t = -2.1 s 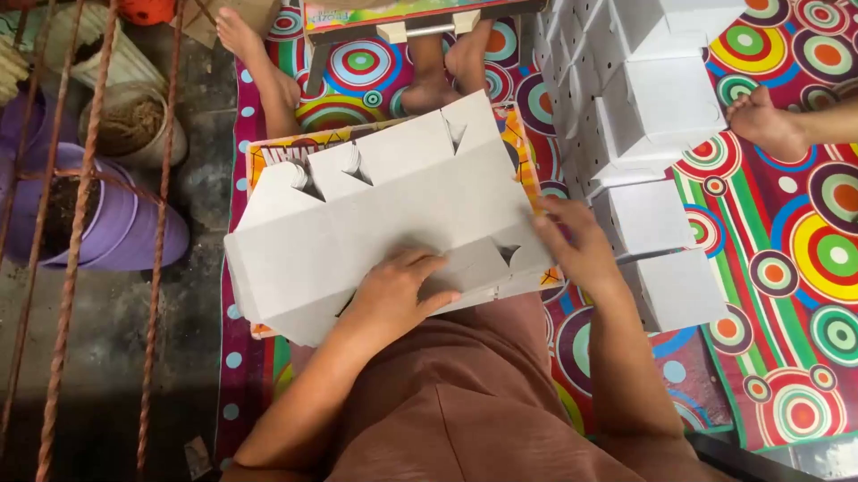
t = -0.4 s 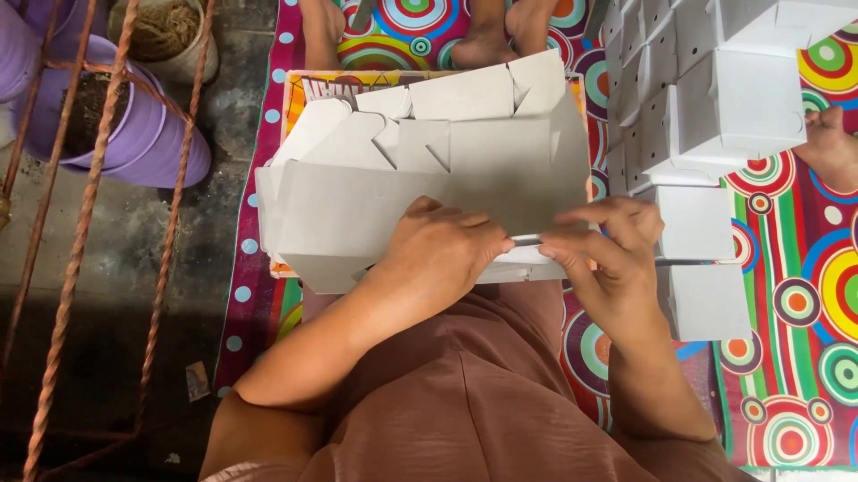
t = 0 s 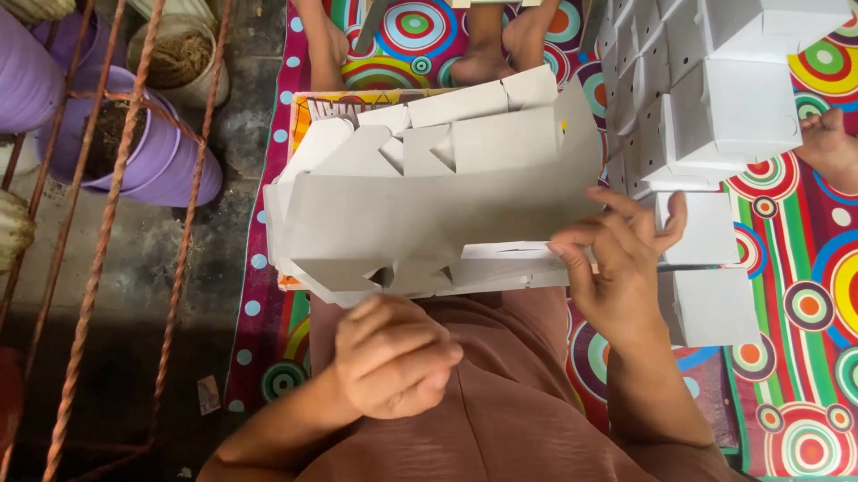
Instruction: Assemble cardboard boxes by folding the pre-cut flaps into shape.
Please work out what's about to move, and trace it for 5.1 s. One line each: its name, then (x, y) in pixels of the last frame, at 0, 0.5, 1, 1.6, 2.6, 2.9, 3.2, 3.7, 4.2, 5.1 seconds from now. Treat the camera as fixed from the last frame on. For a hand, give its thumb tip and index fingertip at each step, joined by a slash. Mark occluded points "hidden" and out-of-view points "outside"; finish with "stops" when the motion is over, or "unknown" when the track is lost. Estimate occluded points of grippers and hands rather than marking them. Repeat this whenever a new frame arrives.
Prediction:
white cardboard box blank: (436, 208) (446, 211) (457, 214) (439, 220) (477, 182) (485, 175) (487, 175) (502, 184) (545, 246) (485, 247)
left hand: (448, 372)/(457, 350) (438, 313)/(419, 291) (465, 268)/(471, 232) (468, 280)/(472, 248) (476, 229)/(477, 200) (506, 238)/(503, 211) (519, 253)/(524, 222) (496, 271)/(485, 258) (427, 252)/(449, 218) (429, 310)/(448, 252)
right hand: (562, 235)/(561, 251) (595, 240)/(598, 246) (592, 242)/(593, 245) (600, 243)/(603, 245) (588, 235)/(591, 237) (576, 242)/(578, 245) (575, 249)/(572, 251) (644, 273)/(645, 243) (573, 258)/(596, 209) (526, 262)/(533, 221)

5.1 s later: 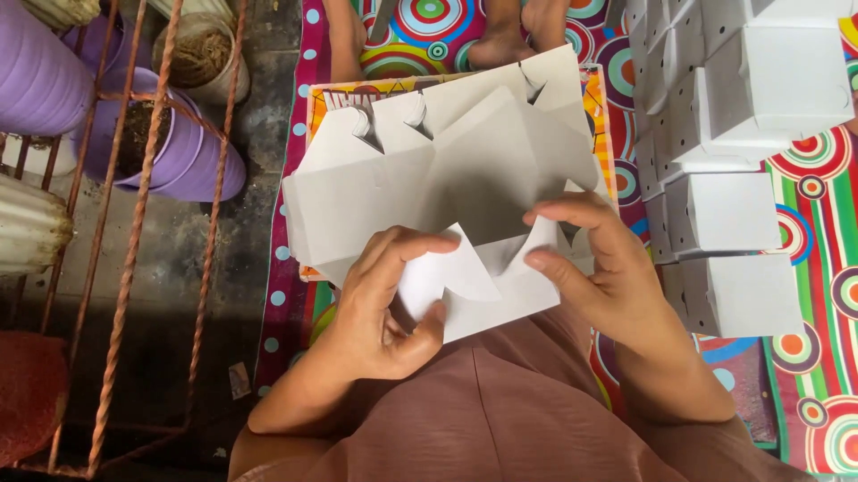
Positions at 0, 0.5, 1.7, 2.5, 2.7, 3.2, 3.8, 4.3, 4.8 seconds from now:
white cardboard box blank: (489, 241) (491, 250) (488, 250) (475, 172) (501, 187) (494, 187) (474, 222) (509, 237) (522, 240)
left hand: (432, 306)/(449, 247) (444, 295)/(453, 253) (472, 307)/(474, 218) (357, 216)/(433, 167) (384, 229)/(462, 202) (426, 237)/(478, 198) (423, 237)/(489, 219) (514, 326)/(435, 216) (519, 326)/(457, 224)
right hand: (534, 255)/(541, 213) (506, 382)/(488, 269) (486, 329)/(500, 256) (589, 342)/(584, 334) (667, 253)/(727, 194) (546, 251)/(570, 229) (518, 286)/(546, 235) (581, 228)/(559, 218) (646, 211)/(544, 222)

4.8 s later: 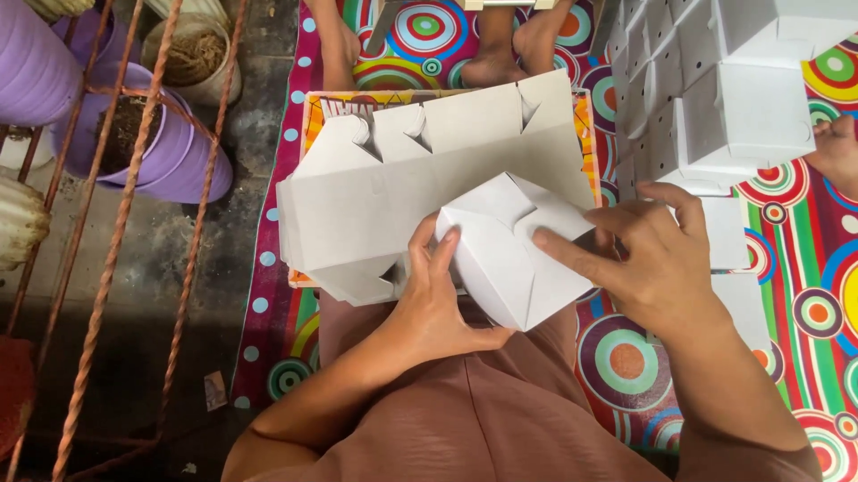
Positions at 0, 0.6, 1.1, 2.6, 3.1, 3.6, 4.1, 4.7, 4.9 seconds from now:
white cardboard box blank: (516, 249) (521, 258) (520, 254) (525, 228) (718, 233) (791, 274) (760, 269) (756, 253) (766, 258)
left hand: (509, 334)/(453, 232) (510, 340)/(463, 238) (516, 330)/(465, 237) (510, 303)/(462, 215) (426, 396)/(459, 360) (404, 328)/(421, 310) (404, 308)/(415, 310) (415, 291)/(422, 283) (420, 280)/(425, 271)
right hand: (633, 225)/(540, 231) (628, 235)/(549, 241) (561, 283)/(560, 216) (513, 313)/(579, 198) (686, 276)/(841, 194) (792, 273)/(839, 254) (763, 267)/(800, 245) (758, 255)/(801, 234) (771, 259)/(810, 241)

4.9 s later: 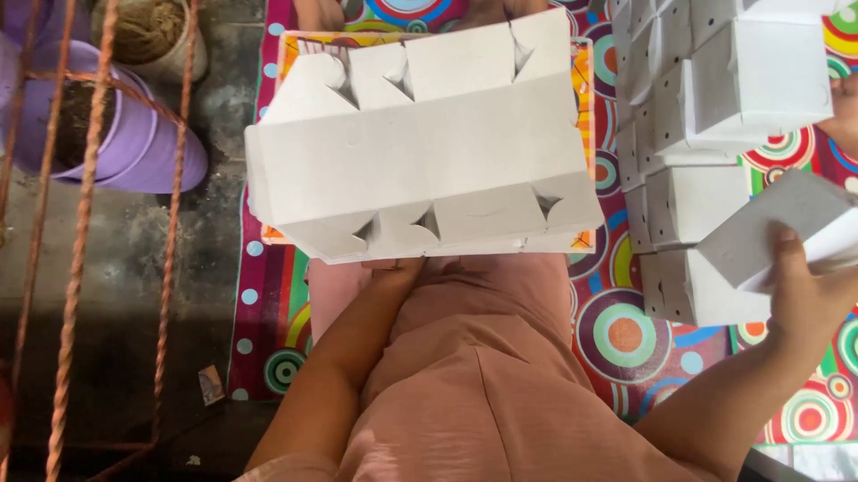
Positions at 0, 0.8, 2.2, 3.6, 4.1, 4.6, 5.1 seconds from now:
white cardboard box blank: (780, 230) (707, 195) (704, 176) stops
white cardboard box blank: (422, 147) (422, 147) (422, 147) (422, 147) (422, 147) (422, 147) (399, 163)
orange printed lap table: (308, 47) (308, 47) (308, 47) (395, 151) (398, 156) (401, 155) (411, 152)
left hand: (414, 263)/(419, 254) (427, 258)/(427, 246) (222, 285)/(233, 241) (248, 221)/(257, 210) (244, 239)/(260, 226) (250, 244)/(262, 240) (198, 259)/(197, 249)
right hand: (786, 231)/(829, 210) (670, 192)/(739, 145) (763, 145)/(830, 128) (605, 193)/(563, 195) (582, 217)/(551, 223) (601, 207)/(600, 193) (545, 157)/(555, 153)

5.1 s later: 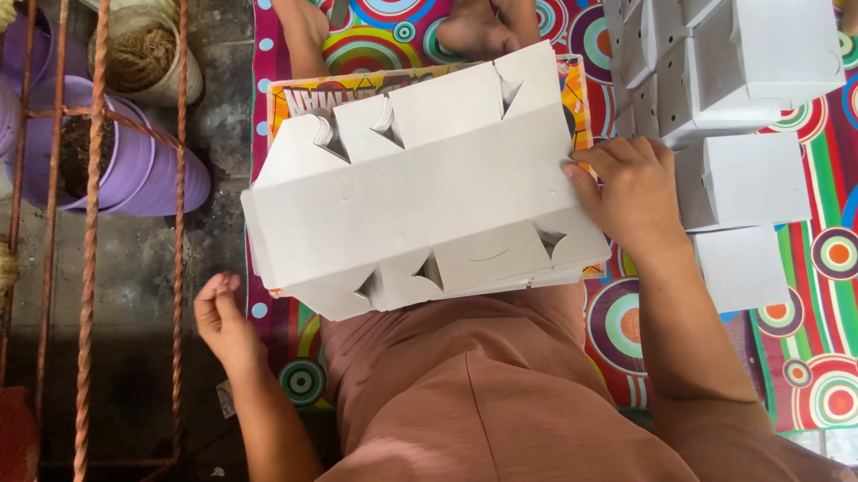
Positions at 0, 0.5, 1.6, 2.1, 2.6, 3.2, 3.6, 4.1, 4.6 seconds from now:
white cardboard box blank: (422, 187) (422, 180) (431, 180) (423, 179) (422, 179) (412, 184) (416, 184) (412, 186) (447, 174)
left hand: (220, 287)/(218, 277) (332, 261)/(338, 253) (502, 241)/(493, 232) (503, 265)/(485, 246) (501, 267)/(488, 245) (503, 265)/(497, 246) (503, 268)/(499, 245) (508, 267)/(502, 246) (450, 237)/(454, 242)
right hand: (567, 163)/(577, 159) (549, 186)/(575, 153) (560, 188)/(582, 165) (562, 188)/(580, 165) (561, 188)/(579, 160) (554, 177)/(575, 148) (556, 173)/(576, 151) (559, 167)/(586, 153) (636, 143)/(641, 135)

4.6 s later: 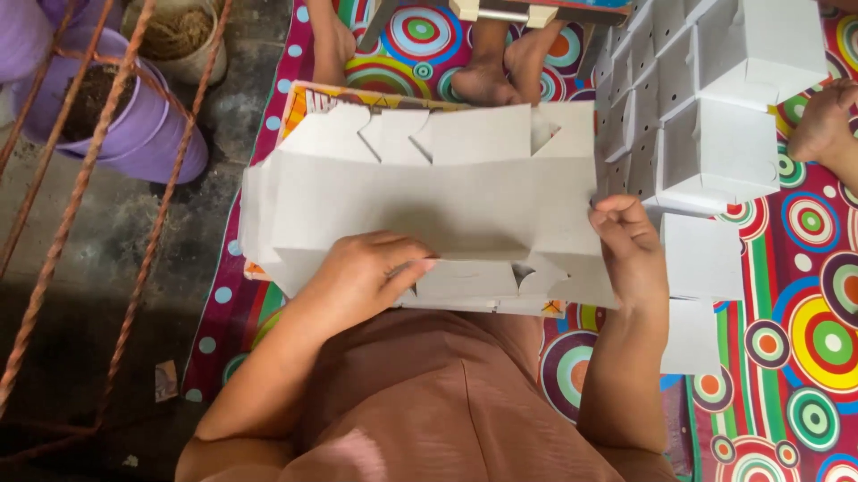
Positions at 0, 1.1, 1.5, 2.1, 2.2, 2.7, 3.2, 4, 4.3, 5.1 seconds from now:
white cardboard box blank: (436, 204) (422, 214) (420, 216) (426, 208) (425, 210) (453, 192) (485, 190) (477, 238) (462, 238) (457, 243)
left hand: (427, 262)/(429, 268) (467, 240)/(454, 255) (467, 270)/(457, 266) (413, 262)/(396, 217) (431, 258)/(419, 218) (487, 253)/(498, 229) (503, 277)/(499, 248) (419, 266)/(398, 140) (409, 239)/(392, 162) (403, 268)/(401, 191)
right hand: (602, 216)/(607, 210) (535, 249)/(546, 259) (525, 257)/(525, 238) (574, 247)/(584, 247) (571, 251)/(578, 250) (554, 253)/(555, 252) (539, 267)/(541, 262) (508, 277)/(524, 247) (516, 292)/(569, 233) (480, 270)/(480, 245)

